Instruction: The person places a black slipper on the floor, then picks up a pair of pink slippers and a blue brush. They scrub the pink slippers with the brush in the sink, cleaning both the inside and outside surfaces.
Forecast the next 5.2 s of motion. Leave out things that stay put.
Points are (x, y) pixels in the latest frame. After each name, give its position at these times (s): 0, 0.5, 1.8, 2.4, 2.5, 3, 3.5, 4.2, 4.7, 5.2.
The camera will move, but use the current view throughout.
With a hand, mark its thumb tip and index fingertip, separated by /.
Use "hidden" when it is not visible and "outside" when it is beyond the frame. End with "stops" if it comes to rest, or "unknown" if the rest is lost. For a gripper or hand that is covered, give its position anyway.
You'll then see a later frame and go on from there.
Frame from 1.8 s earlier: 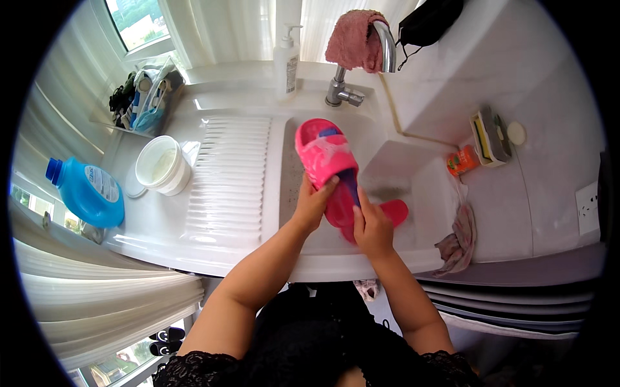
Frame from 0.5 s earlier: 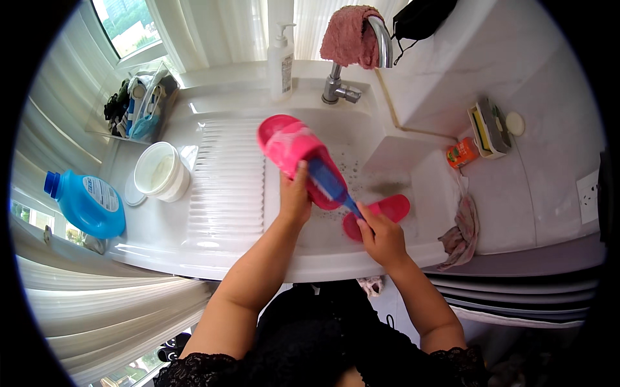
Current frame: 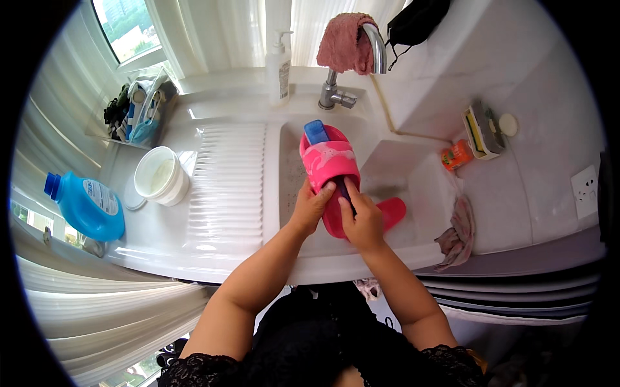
pink slipper: (331, 176) (302, 159) (298, 170) (317, 177) (297, 171) (309, 181) (316, 187) (313, 186) (321, 183) (317, 181)
blue scrub brush: (330, 163) (332, 182) (329, 182) (342, 195) (336, 205) (332, 195) (349, 177) (363, 167) (344, 180) (341, 178)
left hand: (326, 178)/(321, 168) (313, 172)/(309, 162) (308, 186)/(299, 168) (319, 198)/(319, 177) (301, 186)/(303, 172) (304, 179)/(305, 170) (309, 183)/(312, 175) (307, 183)/(309, 175) (312, 188)/(303, 163) (307, 191)/(300, 163)
right hand: (342, 204)/(346, 183) (351, 217)/(354, 197) (353, 208)/(352, 191) (356, 217)/(356, 197) (366, 231)/(364, 214) (368, 227)/(364, 207) (378, 212)/(376, 192) (382, 201)/(383, 180) (373, 213)/(372, 193) (367, 215)/(365, 194)

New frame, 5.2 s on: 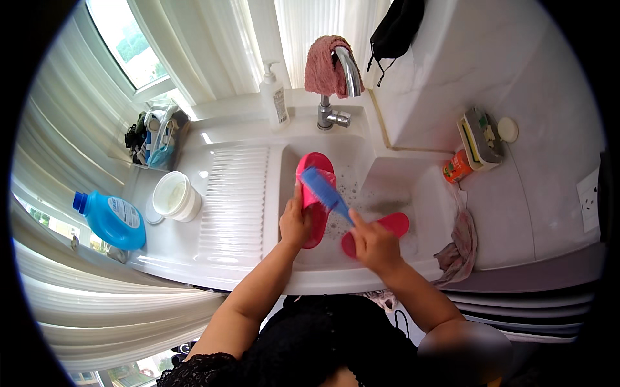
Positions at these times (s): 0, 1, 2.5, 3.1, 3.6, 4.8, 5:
pink slipper: (315, 199) (316, 201) (306, 195) (306, 195) (313, 192) (333, 199) (336, 203)
blue scrub brush: (331, 197) (341, 196) (329, 203) (331, 206) (328, 217) (367, 191) (362, 200)
left hand: (306, 209)/(297, 184) (308, 210)/(300, 191) (304, 203)/(292, 192) (306, 206)/(291, 192) (312, 212)/(297, 199) (310, 211)/(315, 202) (310, 213)/(315, 204)
right hand: (357, 232)/(355, 212) (363, 231)/(363, 211) (350, 238)/(345, 217) (355, 236)/(348, 216) (358, 241)/(342, 224) (400, 224)/(389, 202) (397, 231)/(385, 212)

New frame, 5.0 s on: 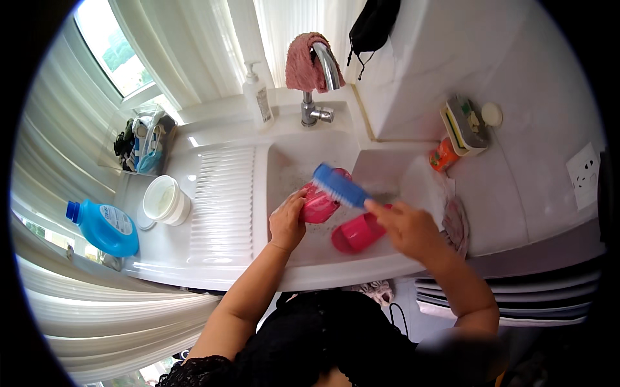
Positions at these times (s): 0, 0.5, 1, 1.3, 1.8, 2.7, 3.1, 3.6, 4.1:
pink slipper: (323, 197) (311, 204) (317, 205) (317, 207) (322, 210) (302, 210) stops
blue scrub brush: (348, 192) (342, 178) (358, 200) (358, 204) (337, 168) (316, 194) (315, 194) (330, 214) (338, 225)
left hand: (298, 209)/(302, 200) (303, 207)/(294, 196) (305, 207)/(304, 197) (305, 208)/(304, 199) (311, 210)/(305, 196) (296, 203)/(294, 192) (302, 198)/(298, 190) (293, 197)/(289, 189) (297, 198)/(294, 190)
right hand: (384, 222)/(371, 202) (372, 209)/(362, 188) (397, 233)/(382, 213) (396, 237)/(383, 216) (347, 210)/(354, 174) (336, 220)/(335, 205) (339, 224)/(332, 208) (354, 237)/(346, 222) (360, 246)/(355, 230)

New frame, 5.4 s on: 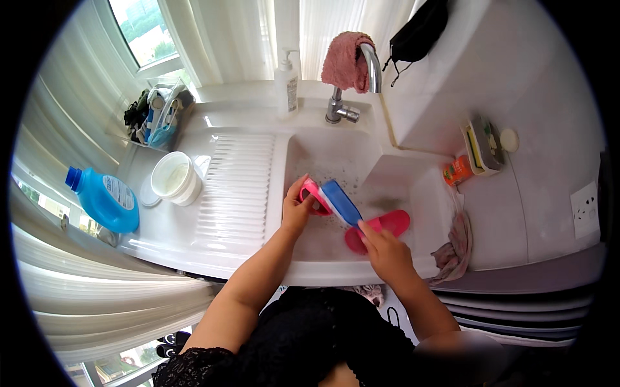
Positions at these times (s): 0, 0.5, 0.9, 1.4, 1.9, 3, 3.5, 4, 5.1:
pink slipper: (315, 197) (318, 197) (317, 196) (328, 201) (330, 201) (321, 204) (319, 203) (319, 201) (320, 197)
blue scrub brush: (346, 209) (353, 216) (350, 216) (347, 216) (338, 210) (327, 197) (325, 205) (331, 204) (358, 209)
left hand: (316, 197)/(308, 177) (318, 200)/(311, 179) (312, 192)/(309, 174) (318, 198)/(321, 183) (318, 201)/(319, 185) (320, 197)/(316, 184) (317, 200)/(313, 187) (316, 197)/(309, 185) (304, 187)/(314, 183)
right hand: (365, 239)/(362, 222) (374, 249)/(371, 232) (371, 249)/(367, 231) (369, 247)/(365, 229) (364, 241)/(358, 223) (343, 228)/(340, 210) (352, 238)/(342, 218) (353, 233)/(345, 216) (375, 239)/(372, 223)

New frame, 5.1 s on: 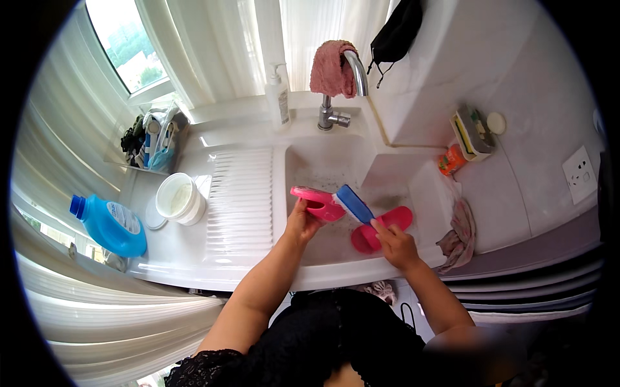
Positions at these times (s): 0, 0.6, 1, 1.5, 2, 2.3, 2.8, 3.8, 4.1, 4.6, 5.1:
blue scrub brush: (359, 209) (368, 198) (350, 214) (378, 213) (344, 210) (360, 211) (336, 209) (350, 216) (324, 206) (337, 210) (364, 205)
right hand: (379, 236)/(374, 221) (382, 232)/(381, 215) (370, 247)/(367, 229) (380, 241)/(380, 223) (358, 246)/(357, 226) (370, 244)/(371, 226) (353, 246)/(350, 228) (369, 246)/(366, 230) (347, 236)/(341, 221) (360, 241)/(355, 224) (376, 233)/(375, 217)

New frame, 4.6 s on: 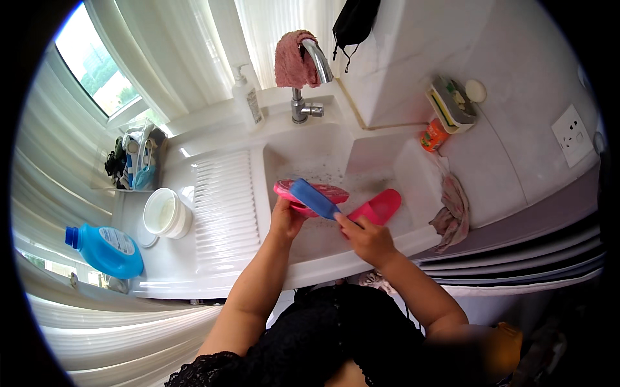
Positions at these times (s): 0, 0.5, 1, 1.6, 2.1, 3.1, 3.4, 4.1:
pink slipper: (310, 196) (308, 191) (304, 186) (303, 186) (303, 188) (301, 189) (295, 188) (296, 186)
blue scrub brush: (321, 202) (348, 193) (349, 185) (316, 199) (339, 191) (309, 196) (304, 188) (298, 186)
left hand: (290, 189)/(301, 185) (283, 187)/(296, 179) (276, 187)/(293, 179) (274, 189)/(293, 181) (283, 187)/(298, 184) (283, 187)/(300, 186) (281, 187)/(296, 184) (286, 189)/(301, 187)
right hand: (348, 231)/(341, 215) (364, 221)/(361, 205) (363, 220)/(357, 202) (340, 229)/(335, 213) (350, 221)/(347, 204) (328, 228)/(323, 209) (312, 222)/(311, 198) (300, 217)/(298, 193)

